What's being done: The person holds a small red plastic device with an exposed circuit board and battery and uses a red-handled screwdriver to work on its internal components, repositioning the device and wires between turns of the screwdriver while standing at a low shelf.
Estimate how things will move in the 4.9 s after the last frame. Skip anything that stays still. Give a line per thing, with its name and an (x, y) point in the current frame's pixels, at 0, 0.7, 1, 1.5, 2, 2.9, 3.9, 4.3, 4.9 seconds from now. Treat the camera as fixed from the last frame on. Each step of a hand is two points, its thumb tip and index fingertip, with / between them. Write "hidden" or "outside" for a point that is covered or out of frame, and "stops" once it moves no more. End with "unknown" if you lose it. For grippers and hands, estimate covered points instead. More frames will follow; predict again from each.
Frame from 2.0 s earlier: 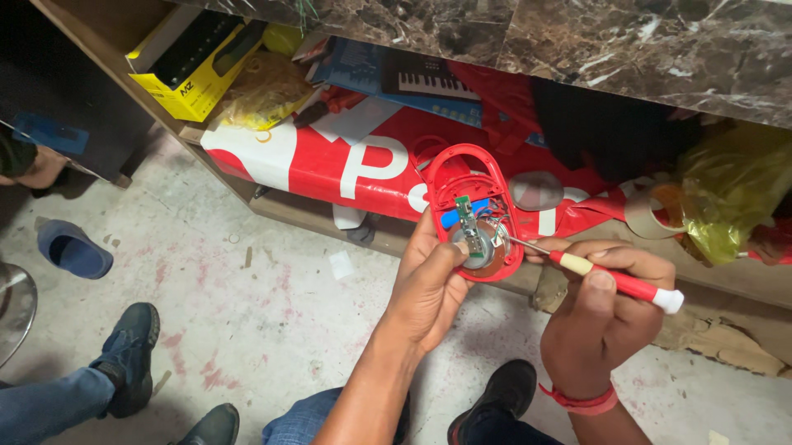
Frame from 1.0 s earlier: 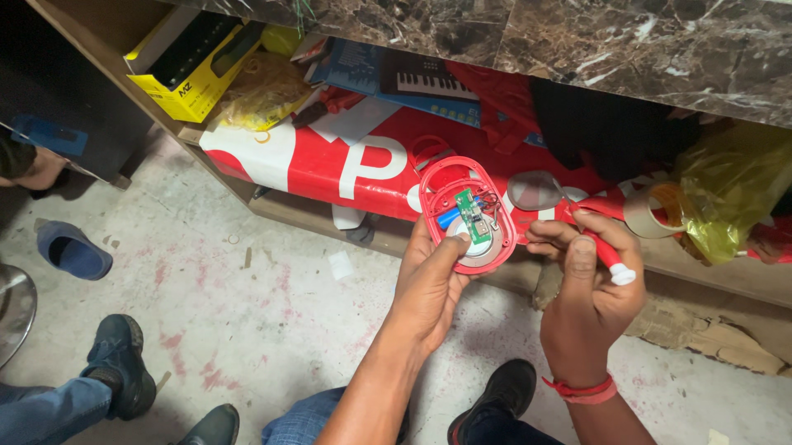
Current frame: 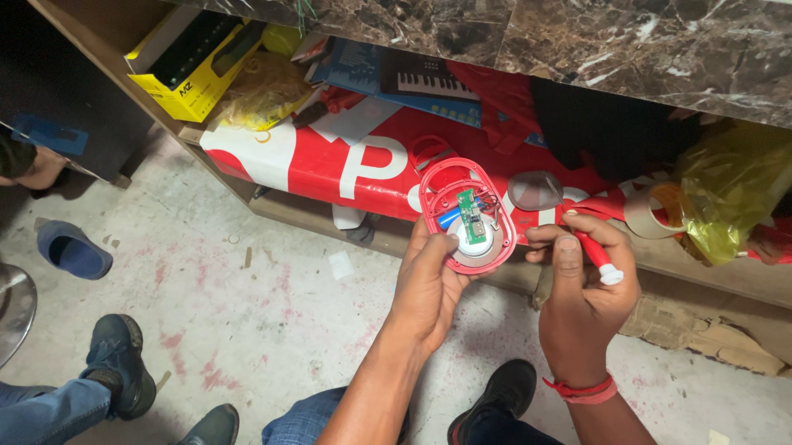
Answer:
red-handled screwdriver with white cap: (583, 235) (581, 234) (579, 234) (578, 235) (577, 235) (577, 235) (576, 237) (573, 237) (563, 242)
left hand: (454, 236)/(457, 199) (458, 238)/(457, 200) (461, 239)/(458, 199) (455, 240)/(454, 199) (455, 235)/(456, 199) (453, 235)/(457, 199) (453, 244)/(456, 199) (459, 244)/(458, 198) (466, 248)/(458, 197)
right hand: (564, 236)/(567, 219) (559, 237)/(564, 218) (557, 237)/(564, 218) (555, 237)/(561, 219) (555, 237)/(561, 219) (552, 238)/(561, 221) (555, 239)/(561, 223) (552, 239)/(556, 224) (526, 249)/(544, 229)

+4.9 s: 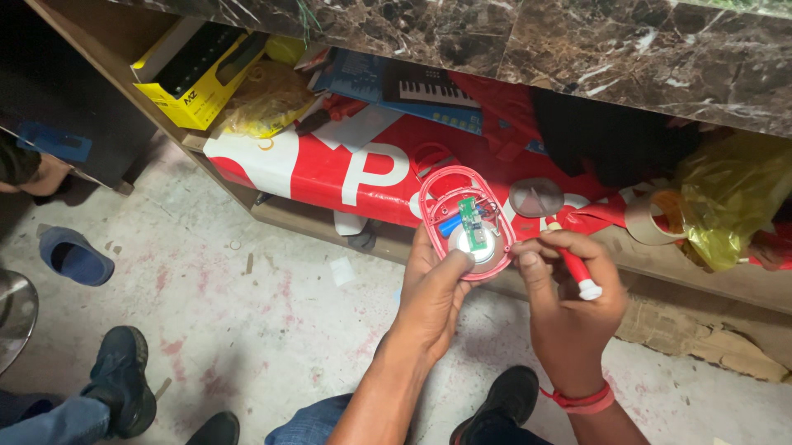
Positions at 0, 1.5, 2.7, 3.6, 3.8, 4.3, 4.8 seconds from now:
red-handled screwdriver with white cap: (564, 248) (555, 250) (529, 258) (537, 254) (539, 253) (549, 249) (557, 241)
right hand: (527, 256)/(545, 236) (516, 257)/(536, 236) (492, 269)/(511, 246) (496, 265)/(519, 242) (496, 265)/(522, 239) (501, 262)/(529, 234) (500, 264)/(537, 225)

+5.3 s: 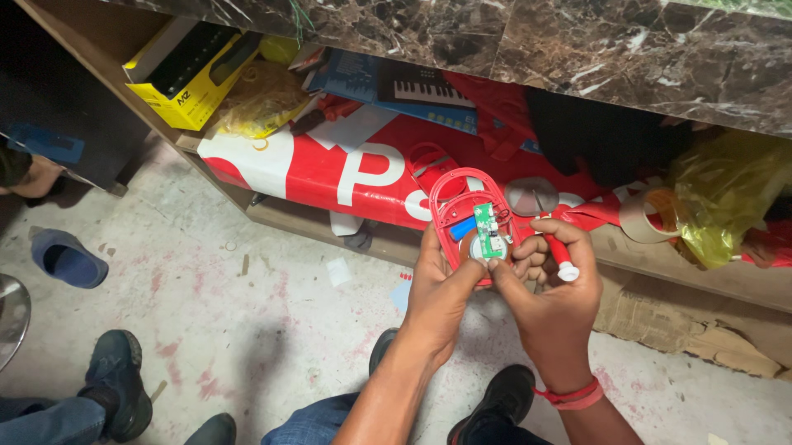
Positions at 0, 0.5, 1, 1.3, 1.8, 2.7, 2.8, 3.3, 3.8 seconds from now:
red plastic speaker with exposed circuit board: (474, 227) (472, 228) (474, 228) (473, 227) (474, 227) (469, 228) (469, 227) (458, 223) (455, 222)
red-handled screwdriver with white cap: (552, 240) (552, 239) (552, 239) (551, 239) (552, 239) (553, 240) (556, 242) (575, 255) (569, 263)
left hand: (484, 261)/(469, 210) (483, 259)/(469, 208) (481, 260)/(469, 211) (482, 260)/(466, 208) (486, 257)/(469, 209) (475, 255)/(462, 207) (473, 255)/(462, 209) (457, 243)/(450, 208) (452, 237)/(449, 208)
right hand: (494, 265)/(530, 226) (491, 265)/(529, 224) (494, 264)/(531, 225) (492, 264)/(528, 225) (490, 264)/(528, 225) (509, 255)/(535, 229) (523, 250)/(540, 227) (577, 251)/(552, 235) (561, 254)/(546, 248)

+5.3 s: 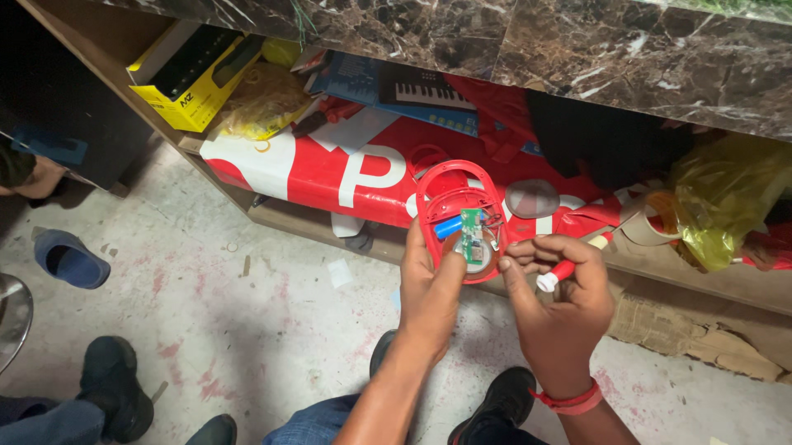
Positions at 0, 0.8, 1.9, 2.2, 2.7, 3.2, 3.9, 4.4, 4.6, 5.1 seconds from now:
red-handled screwdriver with white cap: (577, 260) (567, 276) (552, 310) (552, 309) (553, 309) (550, 306) (563, 297) stops
left hand: (462, 251)/(449, 202) (441, 247)/(445, 207) (439, 252)/(449, 195) (439, 254)/(447, 196) (439, 255)/(450, 197) (441, 251)/(449, 198) (433, 246)/(457, 205) (441, 255)/(453, 199) (444, 254)/(454, 198) (446, 264)/(454, 192)
right hand: (506, 262)/(541, 240) (606, 299)/(564, 238) (534, 295)/(561, 290) (534, 295)/(560, 291) (538, 297)/(560, 290) (532, 293)/(557, 288) (547, 288)/(554, 270) (547, 289)/(554, 276) (548, 286)/(556, 278) (554, 285)/(560, 279)

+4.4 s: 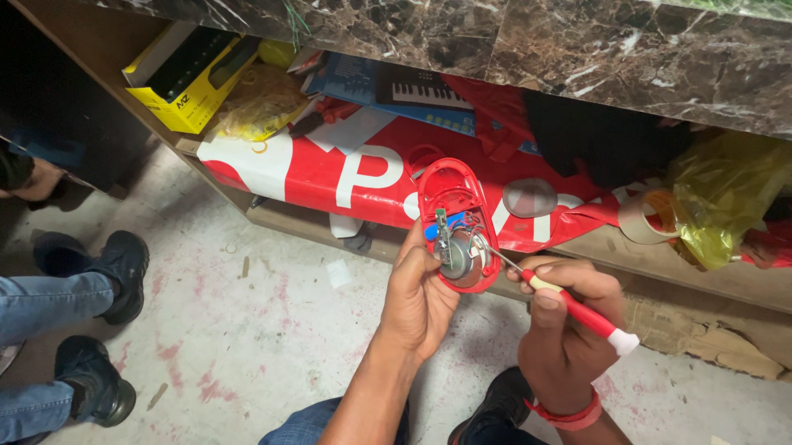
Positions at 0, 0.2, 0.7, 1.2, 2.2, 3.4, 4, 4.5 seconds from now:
red plastic speaker with exposed circuit board: (459, 225) (461, 227) (464, 229) (473, 236) (490, 249) (485, 244) (462, 227) (463, 227)
red-handled screwdriver with white cap: (563, 299) (561, 294) (563, 295) (581, 290) (590, 271) (576, 268) (569, 264) (560, 262)
left hand: (439, 255)/(450, 199) (441, 254)/(451, 198) (444, 264)/(451, 192) (448, 276)/(453, 196) (464, 280)/(473, 205) (463, 273)/(470, 207) (460, 250)/(452, 211) (465, 251)/(455, 212)
right hand: (544, 289)/(552, 276) (545, 285)/(553, 277) (551, 285)/(558, 279) (571, 292)/(565, 274) (574, 272)/(602, 238) (560, 268)/(574, 261) (550, 261)/(583, 253) (541, 260)/(566, 249)

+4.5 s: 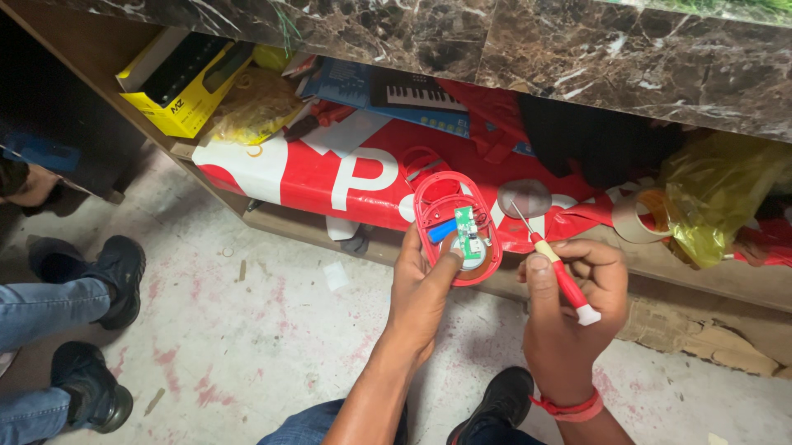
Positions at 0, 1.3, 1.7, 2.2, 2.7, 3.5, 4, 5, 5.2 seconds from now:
right hand: (536, 261)/(560, 249) (531, 256)/(540, 241) (520, 257)/(536, 241) (518, 257)/(535, 241) (518, 257)/(534, 242) (511, 258)/(533, 240) stops

